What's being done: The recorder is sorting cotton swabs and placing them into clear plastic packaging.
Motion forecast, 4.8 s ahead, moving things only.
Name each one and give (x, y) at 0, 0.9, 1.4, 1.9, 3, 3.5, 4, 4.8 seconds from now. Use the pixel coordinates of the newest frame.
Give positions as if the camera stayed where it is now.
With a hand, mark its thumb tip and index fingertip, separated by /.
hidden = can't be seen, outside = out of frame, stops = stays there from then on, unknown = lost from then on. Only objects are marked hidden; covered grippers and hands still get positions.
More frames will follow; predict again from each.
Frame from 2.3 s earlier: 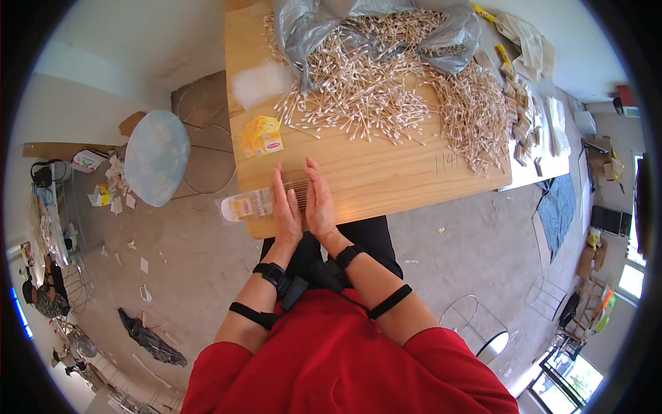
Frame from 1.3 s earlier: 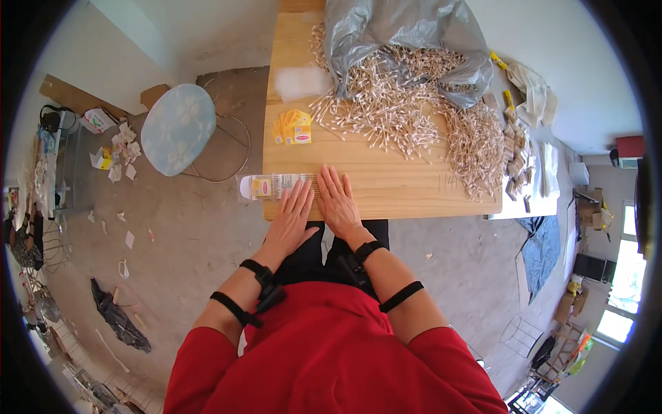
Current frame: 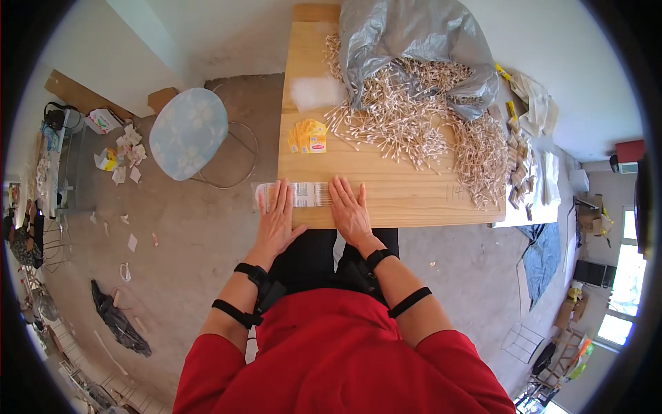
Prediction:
bunch of wooden cotton swabs: (324, 194) (313, 194) (312, 194) (303, 194) (304, 194) (303, 193) (281, 192) (277, 193)
left hand: (305, 226)/(287, 185) (306, 227)/(287, 185) (301, 222)/(286, 185) (299, 221)/(286, 184) (307, 224)/(288, 184) (254, 186)/(263, 190) (262, 187)/(265, 197) (282, 212)/(287, 199)
right hand: (335, 206)/(333, 184) (329, 208)/(327, 185) (329, 209)/(327, 185) (316, 210)/(313, 185) (328, 203)/(325, 184) (320, 188)/(315, 172) (302, 190)/(296, 178) (300, 213)/(300, 207)

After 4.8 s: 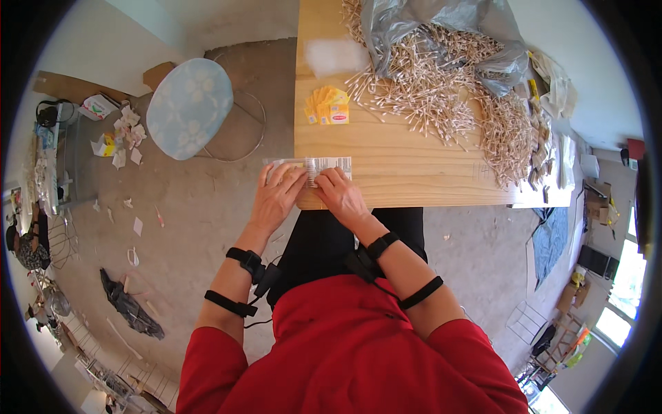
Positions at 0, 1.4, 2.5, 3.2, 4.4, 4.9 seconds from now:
left hand: (299, 190)/(304, 175) (319, 210)/(328, 197) (372, 179)/(372, 173) (369, 190)/(369, 187) (368, 204)/(379, 181) (367, 204)/(378, 179)
right hand: (319, 191)/(320, 185) (376, 136)/(378, 133) (391, 166)/(396, 164) (380, 171)/(381, 167) (401, 153)/(402, 149) (388, 159)/(388, 156)

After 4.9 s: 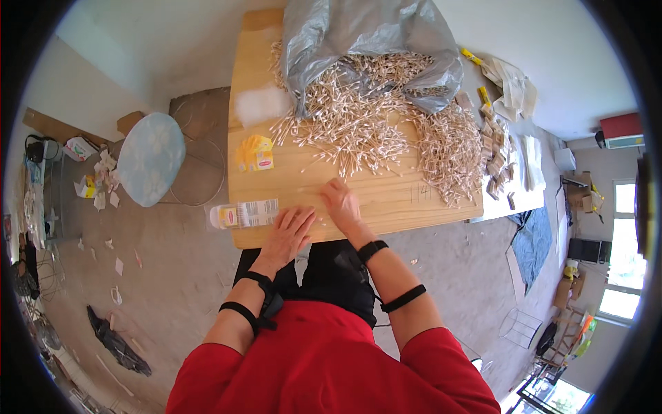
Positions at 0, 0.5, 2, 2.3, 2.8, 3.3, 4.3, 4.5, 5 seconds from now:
right hand: (321, 195)/(322, 193) (314, 174)/(316, 173) (320, 225)/(322, 222) (323, 203)/(325, 202) (348, 179)/(352, 180) (323, 197)/(327, 194) (330, 205)/(333, 204) (338, 201)/(340, 200) (324, 193)/(329, 191)

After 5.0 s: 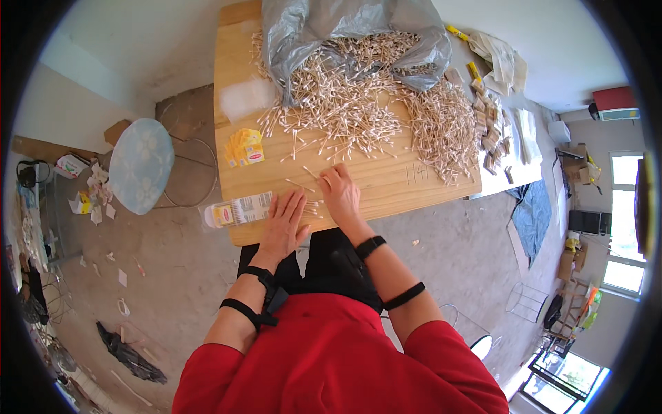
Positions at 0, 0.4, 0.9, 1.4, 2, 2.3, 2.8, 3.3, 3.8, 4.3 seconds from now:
right hand: (319, 181)/(324, 178) (312, 159)/(318, 154) (340, 196)/(342, 191) (307, 181)/(309, 178) (331, 192)/(333, 190) (324, 190)/(327, 188) (334, 158)/(339, 161) (336, 180)/(341, 174) (332, 184)/(338, 181) (315, 190)/(316, 186)

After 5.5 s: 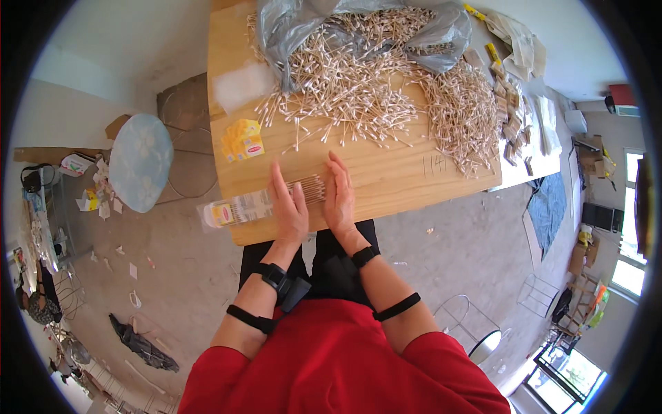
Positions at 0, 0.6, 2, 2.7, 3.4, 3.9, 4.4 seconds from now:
clear plastic bag with yellow label: (237, 209) (237, 209) (235, 206) (250, 193) (246, 201) stops
bunch of wooden cotton swabs: (223, 212) (223, 212) (227, 209) (245, 195) hidden hidden hidden
bunch of wooden cotton swabs: (308, 189) (307, 186) (268, 195) (268, 195) (269, 194) (264, 200) (253, 203)
left hand: (304, 186)/(276, 162) (302, 180)/(281, 157) (279, 241)/(261, 211) (308, 208)/(285, 173) (269, 232)/(236, 191) (265, 232)/(236, 194) (268, 238)/(237, 195)
right hand: (330, 180)/(326, 162) (320, 178)/(315, 163) (282, 206)/(278, 175) (297, 197)/(293, 169) (290, 201)/(285, 176) (279, 210)/(272, 186) (264, 216)/(254, 191)

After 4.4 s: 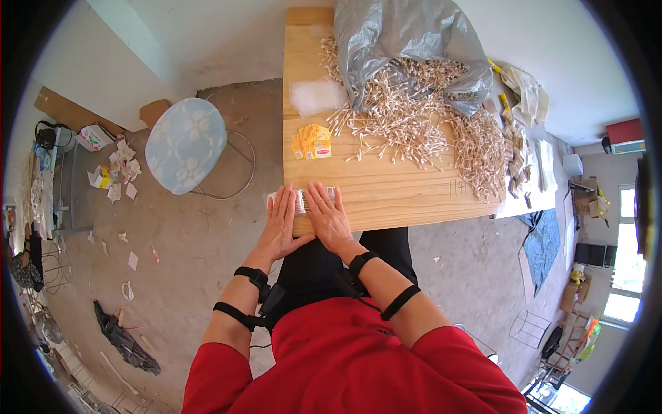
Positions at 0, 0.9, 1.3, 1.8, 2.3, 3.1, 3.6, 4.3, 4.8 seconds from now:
bunch of wooden cotton swabs: (306, 201) (306, 201) (314, 200) (314, 200) (307, 201) (292, 199) stops
left hand: (312, 237)/(293, 191) (261, 195)/(267, 198) (261, 199)/(269, 203) (259, 194)/(269, 198) (267, 197)/(268, 204) (256, 224)/(255, 213) (339, 224)/(341, 221) (372, 204)/(369, 183) (341, 209)/(340, 202)
right hand: (313, 215)/(308, 191) (319, 199)/(318, 176) (324, 218)/(327, 188) (329, 192)/(329, 175) (319, 193)/(312, 183) (405, 164)/(417, 145) (409, 147)/(416, 134) (389, 201)/(393, 187) (369, 168)/(370, 165)

